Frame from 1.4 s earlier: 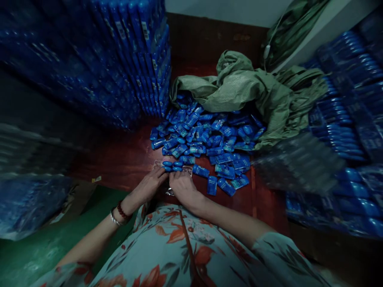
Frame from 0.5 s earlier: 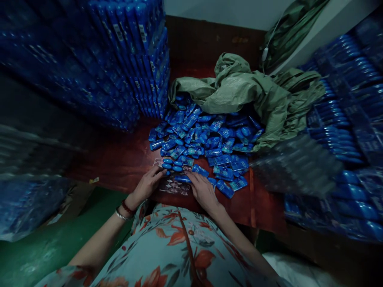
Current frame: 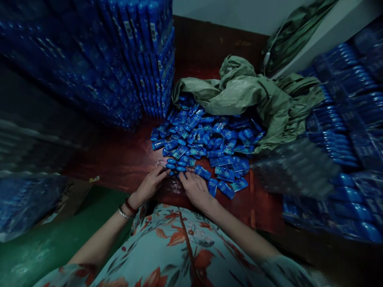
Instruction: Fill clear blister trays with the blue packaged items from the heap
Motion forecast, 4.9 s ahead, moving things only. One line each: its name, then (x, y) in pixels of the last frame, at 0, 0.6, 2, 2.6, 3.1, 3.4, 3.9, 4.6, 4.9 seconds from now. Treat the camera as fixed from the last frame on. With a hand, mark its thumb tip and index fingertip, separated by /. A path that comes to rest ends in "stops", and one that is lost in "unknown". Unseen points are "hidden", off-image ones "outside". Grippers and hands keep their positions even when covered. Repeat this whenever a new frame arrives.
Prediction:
blue packaged item: hidden (170, 152) (170, 180) (171, 181) (174, 178) (173, 176) stops
blue packaged item: hidden (193, 160) (178, 180) (180, 180) (181, 179) stops
blue packaged item: hidden hidden hidden hidden hidden (158, 144) (158, 144) (148, 170) (164, 185)
blue packaged item: (202, 172) (202, 172) (202, 172) (202, 172) (202, 172) (202, 172) (203, 171) (202, 182) (184, 185)
left hand: (163, 176)/(173, 172) (173, 155)/(175, 152) (163, 186)/(171, 181) (160, 193)/(171, 186) (163, 190)/(173, 184) (166, 185)/(174, 182) (164, 159)/(165, 155) (146, 171)/(144, 168) (157, 191)/(162, 185)
right hand: (185, 179)/(179, 173) (192, 163)/(187, 161) (179, 185)/(174, 182) (185, 182)/(176, 177) (184, 180)/(176, 176) (183, 180)/(176, 175) (202, 173)/(199, 164) (203, 182)/(200, 175) (188, 189)/(180, 183)

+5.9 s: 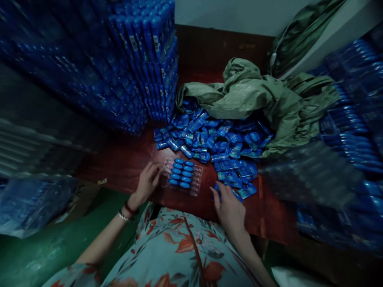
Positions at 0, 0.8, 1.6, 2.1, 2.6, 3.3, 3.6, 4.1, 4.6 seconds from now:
blue packaged item: (218, 191) (212, 183) (187, 194) (204, 192) (195, 190) (192, 193) (191, 191) (194, 189) (196, 189)
blue packaged item: (162, 145) (151, 161) (160, 174) (143, 185) (125, 197) hidden hidden hidden hidden
blue packaged item: hidden (171, 145) (171, 145) (171, 144) (155, 170) (173, 192) (180, 191) (183, 189) (186, 186)
left hand: (161, 169)/(165, 165) (150, 163)/(148, 155) (157, 177)/(157, 169) (166, 145)/(169, 140) (154, 172)/(153, 168) (169, 195)/(178, 188) (175, 197)/(186, 190) (173, 200)/(183, 193) (177, 193)/(187, 189)
right hand: (211, 189)/(214, 183) (211, 181)/(212, 174) (192, 199)/(185, 191) (210, 195)/(210, 188) (201, 196)/(190, 189) (196, 196)/(190, 190) (198, 195)/(189, 190) (197, 194)/(189, 190) (195, 192)/(187, 187)

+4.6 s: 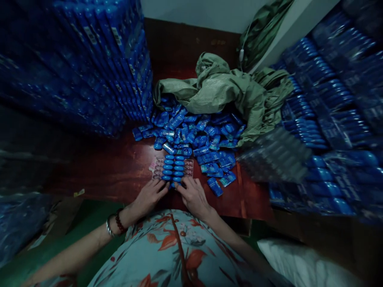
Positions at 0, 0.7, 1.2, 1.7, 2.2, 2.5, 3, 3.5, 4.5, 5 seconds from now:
blue packaged item: (175, 185) (168, 190) stops
blue packaged item: (166, 184) (156, 191) stops
blue packaged item: hidden (158, 142) (143, 164) (143, 165) (148, 160) (154, 162) (153, 162) (149, 164) stops
blue packaged item: hidden (201, 169) (196, 161) (189, 159) (182, 160) (182, 160) (182, 160) (181, 164) stops
blue packaged item: hidden hidden hidden hidden hidden hidden hidden (166, 143) (147, 171) (148, 170)
blue packaged item: hidden hidden hidden hidden hidden hidden hidden (182, 151) (182, 169) (180, 169)
left hand: (162, 191)/(172, 186) (161, 143)/(157, 138) (142, 164)/(140, 159) (142, 165)/(141, 157) (146, 160)/(145, 152) (147, 167)/(154, 160) (152, 168)/(159, 165) (168, 148)/(166, 140) (145, 176)/(152, 169) (146, 170)/(152, 165)
right hand: (180, 188)/(171, 184) (201, 171)/(205, 165) (198, 164)/(199, 162) (194, 161)/(187, 155) (191, 165)/(177, 158) (191, 166)/(177, 158) (188, 167)/(176, 158) (182, 151)/(188, 149) (192, 173)/(182, 171) (186, 172)/(179, 166)

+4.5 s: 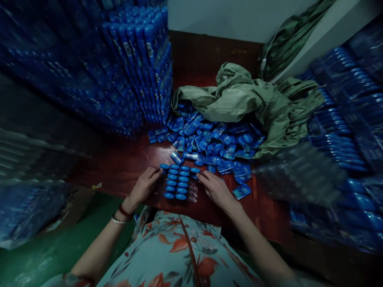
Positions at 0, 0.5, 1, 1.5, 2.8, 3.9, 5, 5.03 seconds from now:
blue packaged item: hidden hidden (177, 154) (150, 165) (161, 177) stops
blue packaged item: hidden hidden (210, 163) (199, 182) (194, 181) stops
blue packaged item: hidden hidden hidden hidden hidden (139, 177) (159, 180) (159, 179)
blue packaged item: hidden hidden hidden (212, 166) (212, 167) (196, 190) (194, 183) (194, 183)
left hand: (159, 178)/(166, 172) (161, 172)/(166, 168) (175, 157)/(177, 154) (146, 166)/(147, 166) (157, 182)/(165, 173) (134, 182)/(130, 175) (158, 186)/(169, 178) (157, 185)/(169, 178)
right hand: (206, 181)/(195, 178) (200, 180)/(192, 173) (211, 165)/(213, 161) (203, 187)/(198, 181) (213, 174)/(211, 166) (203, 194)/(193, 188) (214, 183)/(219, 178) (213, 183)/(217, 178)

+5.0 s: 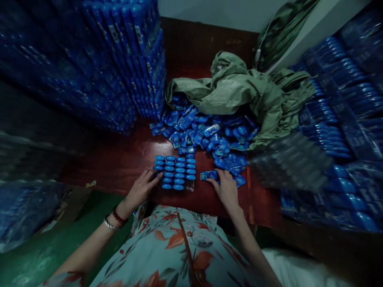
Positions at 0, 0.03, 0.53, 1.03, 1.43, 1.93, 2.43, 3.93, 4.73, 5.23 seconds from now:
clear blister tray: (174, 173) (174, 173) (174, 173) (174, 173) (174, 173) (174, 173) (179, 161) stops
blue packaged item: (209, 175) (208, 174) (223, 193) (193, 208) (143, 188) (155, 175) (161, 166) hidden hidden hidden
blue packaged item: hidden hidden (246, 174) (208, 187) (188, 185) (188, 178) (195, 171) (194, 168) stops
blue packaged item: hidden hidden hidden hidden hidden hidden hidden (204, 182) (203, 184) (193, 177)
left hand: (153, 180)/(164, 172) (153, 180)/(164, 172) (219, 196)/(225, 189) (190, 206)/(199, 205) (141, 191)/(142, 182) (150, 181)/(159, 176) (157, 172)/(167, 166) (152, 174)/(153, 169) (158, 178)/(164, 168) (172, 164)/(177, 151)
right hand: (210, 175)/(214, 170) (208, 175)/(212, 169) (243, 175)/(246, 171) (213, 188)/(213, 183) (196, 189)/(186, 183) (196, 182)/(186, 180) (196, 177)/(189, 167) (206, 179)/(208, 170) (208, 182)/(209, 177) (199, 185)/(186, 178)

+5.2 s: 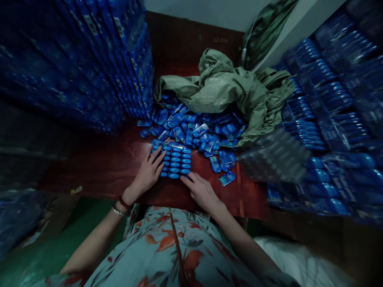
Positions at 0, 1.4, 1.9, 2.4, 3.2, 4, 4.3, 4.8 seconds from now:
clear blister tray: (171, 160) (170, 163) (141, 95) outside outside stops
left hand: (163, 164)/(168, 151) (150, 163)/(146, 150) unknown
right hand: (191, 184)/(178, 177) (184, 169)/(190, 154) (172, 124)/(170, 101) unknown

